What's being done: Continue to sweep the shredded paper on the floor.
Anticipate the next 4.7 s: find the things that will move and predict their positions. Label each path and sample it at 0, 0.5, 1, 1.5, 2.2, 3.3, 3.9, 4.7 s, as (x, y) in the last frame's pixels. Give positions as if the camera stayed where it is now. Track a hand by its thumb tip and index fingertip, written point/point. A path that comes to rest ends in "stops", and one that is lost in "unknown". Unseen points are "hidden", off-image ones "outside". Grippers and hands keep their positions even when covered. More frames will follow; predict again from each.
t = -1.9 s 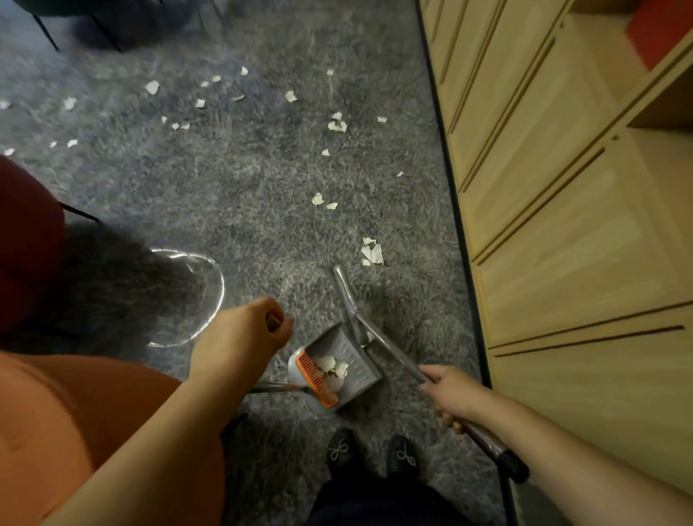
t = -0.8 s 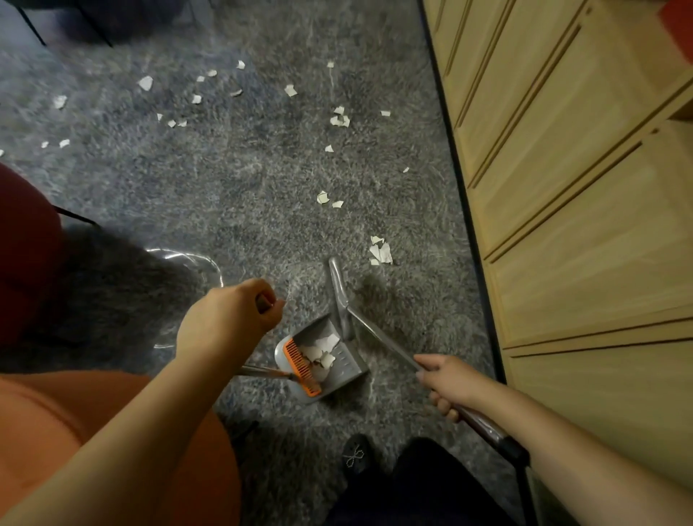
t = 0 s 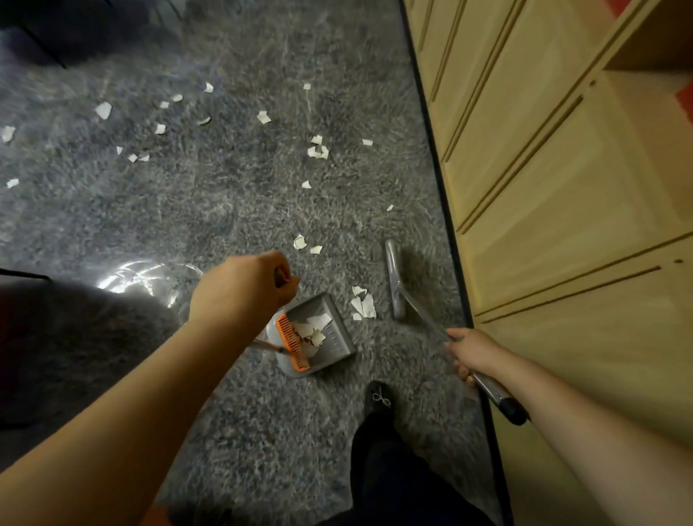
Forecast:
grey long-handled broom: (423, 314) (378, 303) (334, 296) (333, 226) (295, 177) (364, 120) (431, 112) (412, 86)
grey dustpan with orange comb: (309, 336) (308, 281) (259, 287) (203, 215) (201, 140) (276, 73) (369, 36) (361, 29)
clump of white paper scraps: (363, 305) (344, 311) hidden hidden hidden hidden hidden hidden
left hand: (297, 275)/(283, 273) (293, 232)/(279, 231) (214, 230)/(201, 234) (153, 169)/(144, 176) (175, 106)/(164, 105) (254, 42)/(246, 43) (371, 5)/(361, 7) outside
right hand: (444, 343)/(438, 334) (403, 325)/(400, 324) (362, 325)/(357, 320) (350, 249)/(357, 240) (307, 192)/(311, 202) (373, 134)/(375, 139) (438, 121)/(435, 132) (425, 96)/(421, 102)

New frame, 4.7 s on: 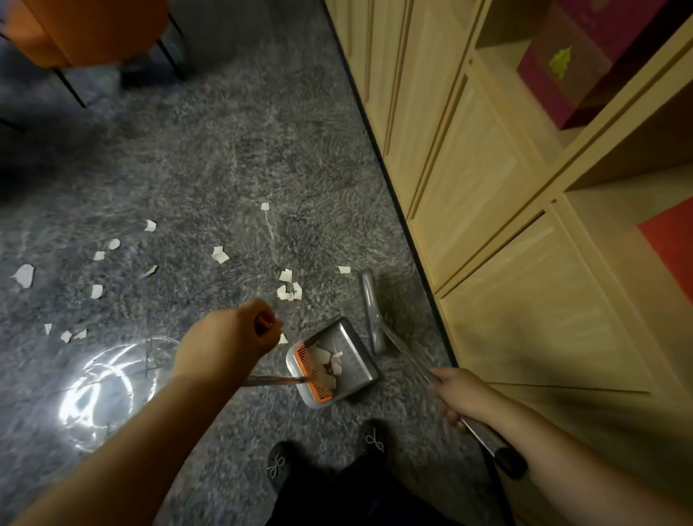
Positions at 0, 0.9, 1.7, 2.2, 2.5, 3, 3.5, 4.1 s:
grey long-handled broom: (406, 350) (276, 301) (197, 338) (233, 295) (301, 257) (360, 221) (321, 237) (258, 198)
grey dustpan with orange comb: (329, 363) (119, 336) (73, 331) (103, 316) (173, 259) (253, 206) (253, 203) (149, 195)
clump of white paper scraps: (289, 289) (289, 289) (237, 351) hidden hidden hidden hidden hidden
left hand: (280, 323)/(269, 320) (79, 287)/(67, 291) (52, 274)/(42, 279) (66, 270)/(55, 275) (140, 227)/(129, 231) (238, 166)/(225, 170) (223, 176)/(212, 179) (55, 162)/(49, 173)
right hand: (431, 385)/(423, 372) (287, 319)/(291, 316) (226, 347)/(225, 344) (255, 312)/(256, 302) (316, 276)/(317, 270) (373, 235)/(370, 238) (344, 244)/(336, 251) (279, 208)/(281, 205)

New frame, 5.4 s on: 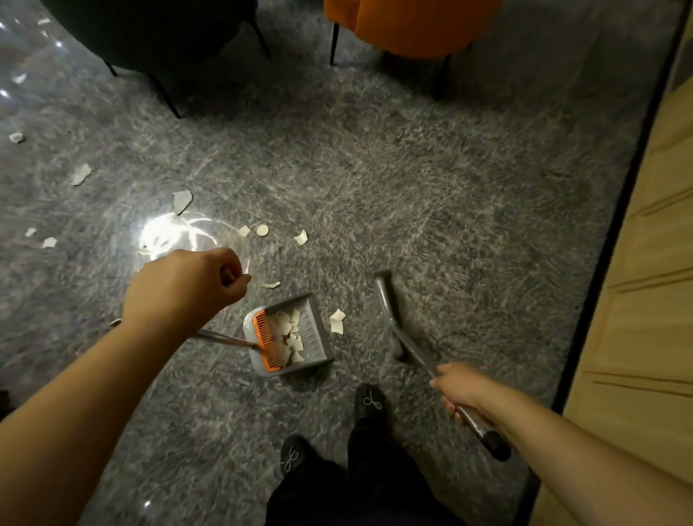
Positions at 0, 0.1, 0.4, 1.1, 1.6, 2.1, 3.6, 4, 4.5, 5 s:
grey long-handled broom: (416, 350) (402, 350) (364, 357) (305, 382) (305, 360) (257, 400) (273, 215) (217, 228) (164, 237) (150, 240)
grey dustpan with orange comb: (285, 335) (282, 334) (265, 339) (188, 382) (117, 435) (107, 441) (101, 278) (79, 266) (19, 283) outside
left hand: (248, 276)/(233, 275) (243, 283)/(228, 281) (230, 295)/(216, 295) (120, 341)/(107, 345) (75, 374)/(60, 380) (67, 363)/(52, 372) (17, 234)/(5, 247) (7, 241)/outside outside outside
right hand: (435, 381)/(430, 382) (420, 382)/(416, 382) (383, 397)/(372, 397) (333, 413)/(331, 391) (328, 393)/(328, 388) (281, 425)/(284, 408) (287, 228)/(292, 225) (238, 236)/(231, 235) (189, 242)/(192, 245) (169, 243)/(171, 250)

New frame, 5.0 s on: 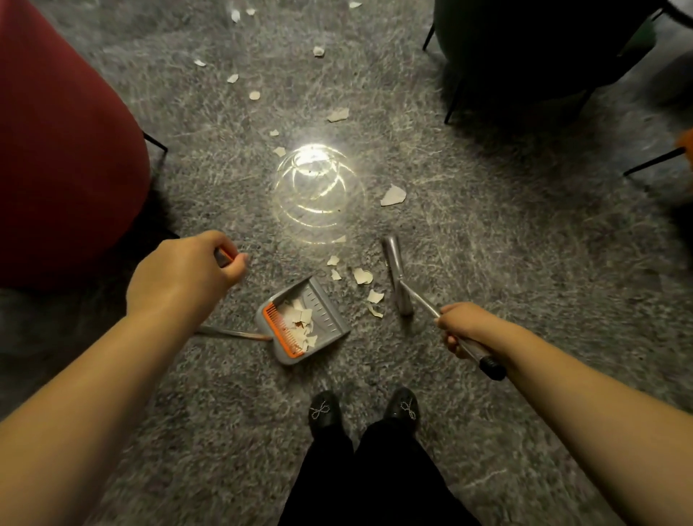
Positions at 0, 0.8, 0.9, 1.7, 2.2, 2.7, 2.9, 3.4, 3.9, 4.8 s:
grey long-handled broom: (422, 303) (330, 345) (331, 341) (346, 249) (338, 220) (259, 292) (261, 287) (316, 228) (409, 146) (398, 112)
grey dustpan with orange comb: (300, 322) (249, 333) (244, 335) (199, 300) (203, 266) (167, 279) (157, 288) (184, 242) (308, 101) (355, 40)
large white paper scrap: (393, 195) (393, 195) (393, 195) (393, 195) (393, 195) (393, 195) (393, 195) (393, 195) (393, 195) (342, 210)
left hand: (250, 252)/(232, 259) (222, 262)/(205, 270) (209, 267)/(195, 275) (133, 237)/(118, 250) (134, 222)/(119, 231) (127, 229)/(110, 239) (125, 235)/(105, 244) (118, 192)/(103, 201) (272, 59)/(260, 63) outside/(322, 2)
right hand: (439, 324)/(433, 327) (361, 372)/(352, 360) (363, 367)/(353, 355) (366, 269)/(362, 259) (361, 237)/(359, 243) (290, 301)/(287, 302) (290, 296)/(287, 297) (337, 251)/(338, 243) (425, 164)/(422, 161) (422, 124)/(414, 129)

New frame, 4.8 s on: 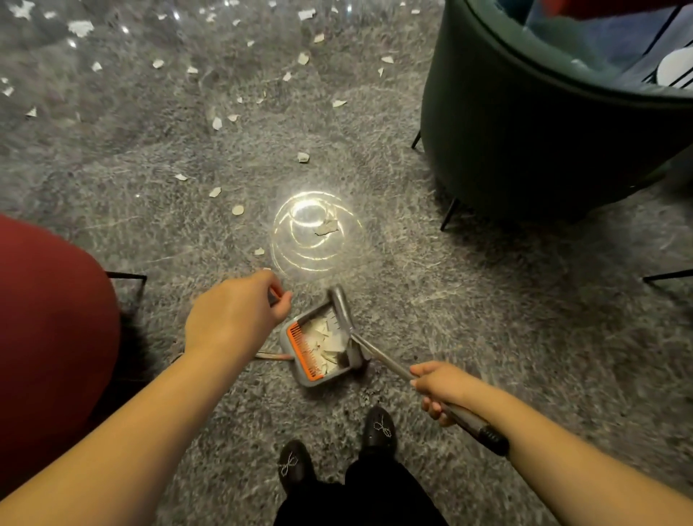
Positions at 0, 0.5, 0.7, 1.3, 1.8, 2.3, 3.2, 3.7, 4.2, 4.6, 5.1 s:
grey long-handled broom: (384, 358) (348, 326) (317, 300) (240, 219) (209, 208) (180, 218) (316, 136) (282, 137) (235, 78) (188, 86) (141, 108)
grey dustpan with orange comb: (322, 343) (243, 328) (179, 309) (101, 241) (89, 201) (68, 204) (195, 107) (213, 89) (155, 67) (69, 66) (26, 75)
left hand: (291, 290)/(278, 295) (175, 289)/(168, 295) (102, 273)/(98, 283) (45, 205)/(37, 212) (50, 167)/(38, 174) (29, 170)/(20, 176) (185, 72)/(178, 79) (187, 55)/(177, 60) (62, 31)/(55, 40) (3, 33)/outside outside
right hand: (416, 386)/(406, 381) (372, 353)/(367, 339) (336, 322)/(334, 309) (257, 231)/(265, 229) (229, 214)/(231, 224) (210, 218)/(205, 221) (329, 149)/(325, 153) (301, 144)/(300, 149) (258, 89)/(249, 85) (213, 97)/(205, 92) (158, 112)/(153, 114)

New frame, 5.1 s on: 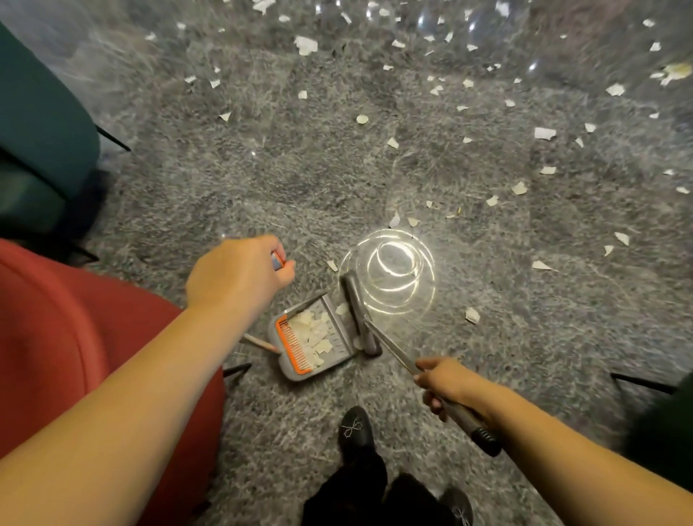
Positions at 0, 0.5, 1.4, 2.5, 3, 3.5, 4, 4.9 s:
grey long-handled broom: (394, 349) (376, 318) (340, 212) (497, 276) (633, 290) (609, 287) (593, 228) (464, 147)
grey dustpan with orange comb: (310, 338) (285, 318) (263, 196) (426, 230) (574, 248) (599, 235) (567, 189) (403, 88)
left hand: (294, 260)/(280, 264) (238, 265)/(225, 266) (234, 156)/(221, 161) (397, 184)/(381, 184) (577, 205)/(555, 200) (587, 201)/(567, 195) (518, 132)/(507, 132) (386, 37)/(375, 37)
right hand: (417, 379)/(408, 370) (405, 347)/(398, 330) (360, 225)/(352, 229) (524, 318)/(513, 303) (661, 331)/(635, 328) (633, 327)/(626, 320) (620, 268)/(617, 256) (476, 166)/(466, 169)

